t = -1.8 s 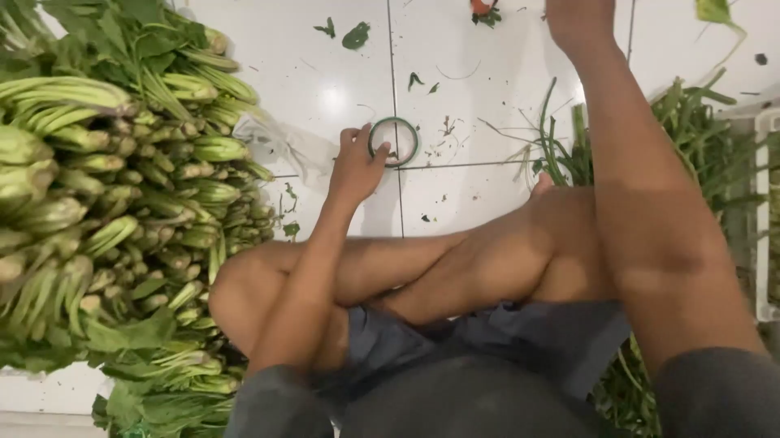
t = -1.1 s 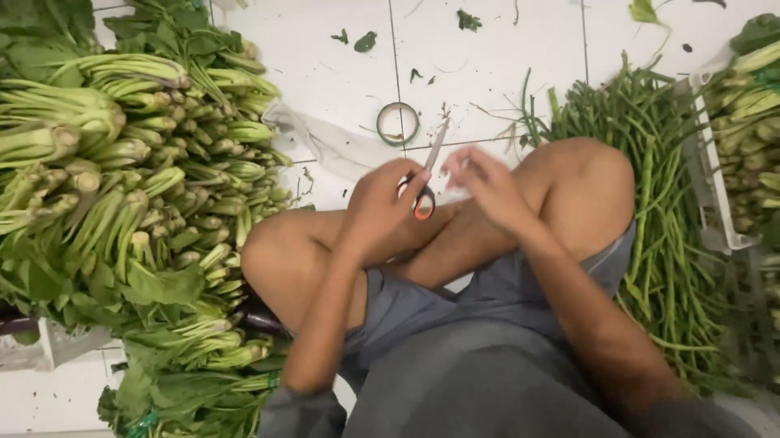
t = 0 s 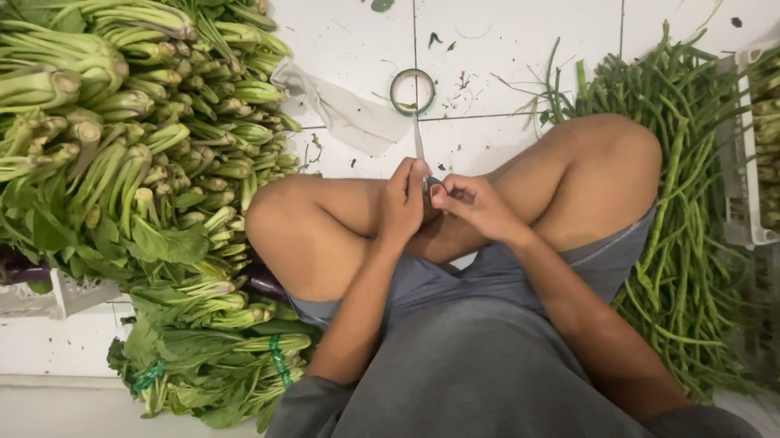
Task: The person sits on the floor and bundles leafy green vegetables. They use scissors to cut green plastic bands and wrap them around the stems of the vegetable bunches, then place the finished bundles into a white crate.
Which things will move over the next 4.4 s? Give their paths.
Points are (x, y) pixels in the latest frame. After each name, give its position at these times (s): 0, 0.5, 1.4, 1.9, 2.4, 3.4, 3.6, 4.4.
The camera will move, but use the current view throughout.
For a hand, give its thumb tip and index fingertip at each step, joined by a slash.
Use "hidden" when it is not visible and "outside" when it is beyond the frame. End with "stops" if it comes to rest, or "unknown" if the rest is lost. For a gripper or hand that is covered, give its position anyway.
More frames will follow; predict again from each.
scissors with orange and black handles: (424, 173) (426, 169) (437, 161) (597, 154) outside outside outside outside
left hand: (417, 164)/(429, 178) (418, 157)/(426, 171) (413, 102)/(424, 113) (726, 113)/(707, 142) outside outside outside outside
right hand: (433, 201)/(442, 207) (439, 186)/(431, 177) (463, 191)/(461, 156) (670, 195)/(690, 162) outside outside outside outside

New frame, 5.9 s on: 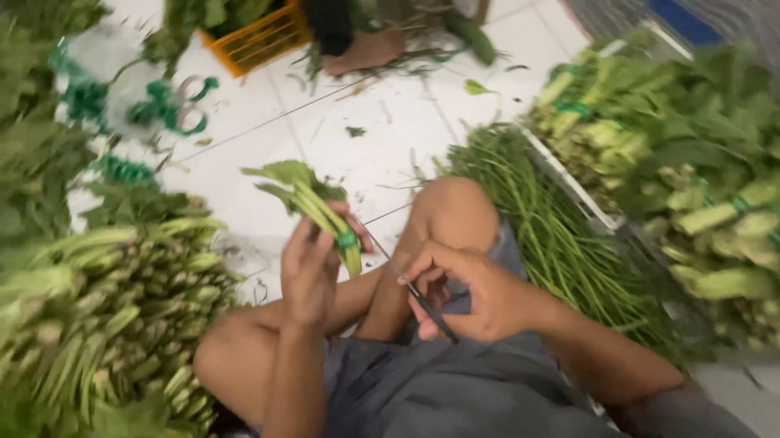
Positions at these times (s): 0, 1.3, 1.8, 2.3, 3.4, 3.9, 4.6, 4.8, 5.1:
scissors with orange and black handles: (408, 286) (371, 269) (374, 273) (376, 262) (394, 236) (418, 256) (388, 248) stops
small bunch of leafy greens: (319, 213) (312, 223) (318, 209) (334, 202) (310, 200) (327, 205) (349, 204) (351, 205) (361, 206)
green tape band: (346, 240) (328, 231) (330, 221) (346, 216) hidden hidden hidden hidden hidden
left hand: (328, 232)/(343, 204) (308, 224)/(327, 219) (312, 215)/(338, 214) (331, 213)/(352, 204) (322, 208)/(336, 203) (349, 213)/(348, 210) (368, 209)/(368, 216) (370, 213)/(369, 219) (373, 221)/(371, 225)
right hand: (420, 335)/(411, 281) (378, 289)/(374, 282) (380, 293)/(378, 269) (383, 285)/(379, 268) (397, 246)/(406, 231) (428, 270)/(436, 270) (375, 217)/(376, 212) (378, 220)/(379, 219) (385, 221)/(387, 228)

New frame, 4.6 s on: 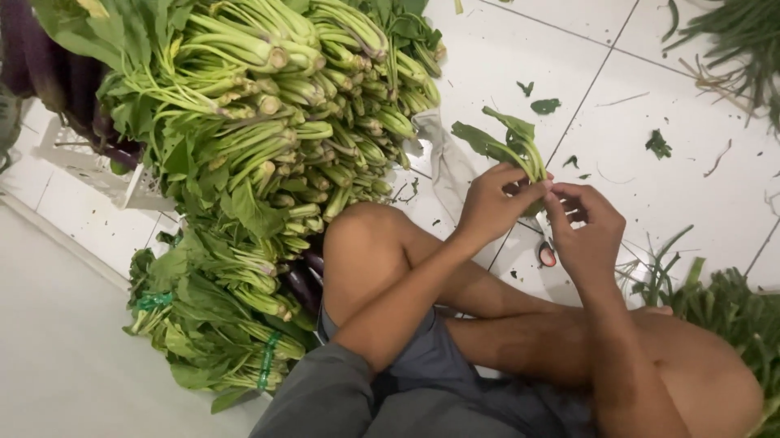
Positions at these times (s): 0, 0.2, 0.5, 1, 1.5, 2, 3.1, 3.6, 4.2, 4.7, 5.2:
small bunch of leafy greens: (522, 156) (523, 159) (534, 168) (506, 178) (493, 185) (478, 194) (439, 123) (435, 133) (345, 242) (232, 234) (208, 277)
green tape band: hidden hidden hidden (514, 202) (501, 210) (512, 207) (469, 243) (428, 256) (481, 281) stops
left hand: (552, 185)/(542, 191) (551, 192)/(541, 195) (546, 201)/(538, 203) (523, 188)/(520, 196) (495, 195)/(503, 199) (510, 212)/(509, 197) (436, 134)/(451, 146) (455, 152)/(464, 152) (361, 289)/(377, 275) (258, 251)/(269, 260) (388, 325)/(393, 326)
right hand: (546, 194)/(552, 188) (546, 199)/(549, 198) (555, 206)/(551, 213) (522, 226)/(532, 211) (517, 219)/(521, 205) (522, 211)/(525, 210) (468, 252)/(476, 242) (429, 252)/(453, 232) (418, 298)/(410, 252) (291, 264)/(280, 238) (459, 290)/(462, 267)

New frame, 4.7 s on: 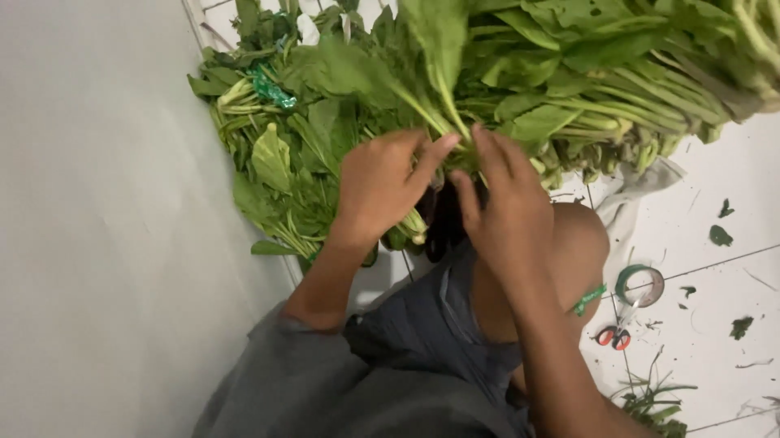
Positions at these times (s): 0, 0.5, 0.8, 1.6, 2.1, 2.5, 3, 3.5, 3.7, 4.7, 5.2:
scissors with orange and black handles: (619, 328) (619, 328) (619, 328) (725, 313) outside outside outside outside outside outside outside
small bunch of leafy greens: (433, 103) (373, 137) (373, 137) hidden hidden hidden hidden hidden hidden hidden hidden
left hand: (446, 142)/(429, 155) (547, 309)/(536, 310) (559, 309)/(550, 303) (624, 265)/(612, 237) (711, 286)/(690, 275) outside outside outside outside outside outside
right hand: (460, 177)/(475, 141) (581, 302)/(600, 281) (570, 298)/(590, 267) (666, 324)/(692, 311) outside outside outside outside outside outside outside

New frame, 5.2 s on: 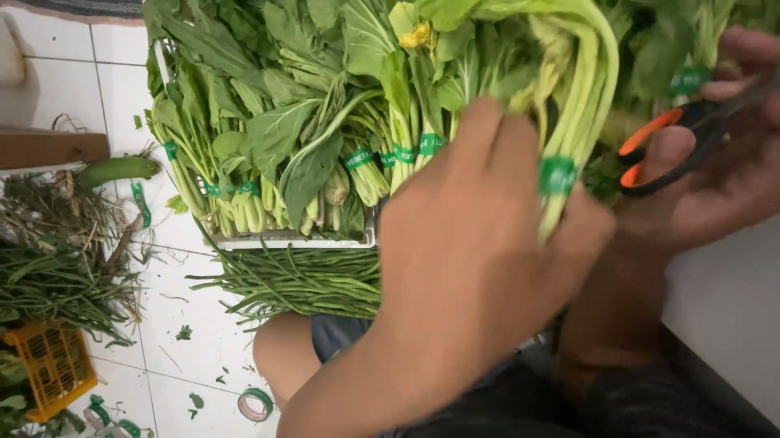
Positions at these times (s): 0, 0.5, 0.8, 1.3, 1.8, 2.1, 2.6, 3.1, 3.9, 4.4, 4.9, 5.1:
scissors with orange and black handles: (707, 122) (590, 197) (451, 405) outside outside outside outside outside outside outside outside outside
large bunch of broad pale greens: (575, 103) (477, 243) (422, 317) outside outside outside outside outside outside outside outside outside
green tape band: (557, 175) (408, 402) outside outside outside outside outside outside outside outside outside outside
left hand: (567, 189)/(523, 157) (441, 396)/(413, 370) outside outside outside outside outside outside outside outside outside outside
right hand: (681, 140)/(705, 93) (574, 197)/(612, 142) (465, 401)/(493, 306) outside outside outside outside outside outside outside outside outside

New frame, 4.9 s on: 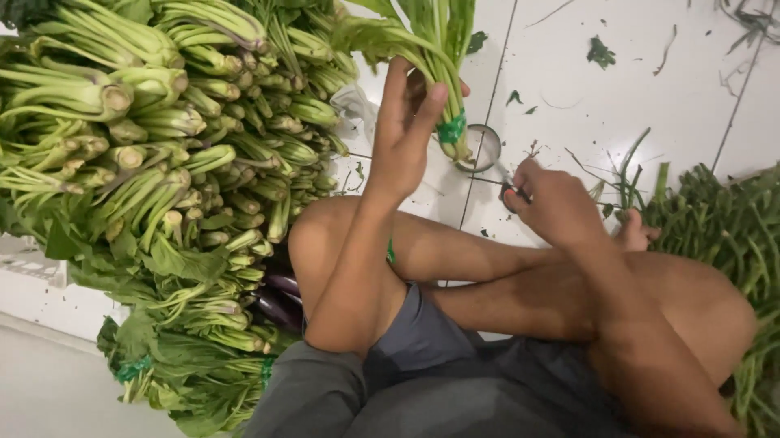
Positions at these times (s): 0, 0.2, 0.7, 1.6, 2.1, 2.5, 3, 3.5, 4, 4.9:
scissors with orange and black handles: (509, 183) (501, 199) (488, 195) (463, 205) stops
large bunch of broad pale greens: (436, 61) (429, 59) (412, 69) (391, 69) (376, 78) (382, 76) (370, 39) (435, 17) (555, 34) (398, 107)
green tape band: (451, 128) (460, 128) (470, 133) (486, 138) (467, 117) (435, 145) (453, 196) (454, 186) (533, 137) (438, 157)
left hand: (441, 92)/(439, 55) (446, 100)/(441, 66) (452, 114)/(429, 73) (477, 135)/(454, 100) (437, 112)/(401, 78) (395, 97)/(371, 60) (384, 54)/(365, 16) (459, 44)/outside (519, 121)/(515, 32) (401, 168)/(369, 126)
right hand: (513, 201)/(525, 189) (507, 208)/(517, 206) (501, 202)/(502, 209) (491, 149)/(496, 142) (463, 179)/(461, 164) (466, 179)/(481, 168) (444, 251)/(461, 239) (448, 207)/(462, 190) (538, 155)/(536, 142) (467, 147)/(485, 146)

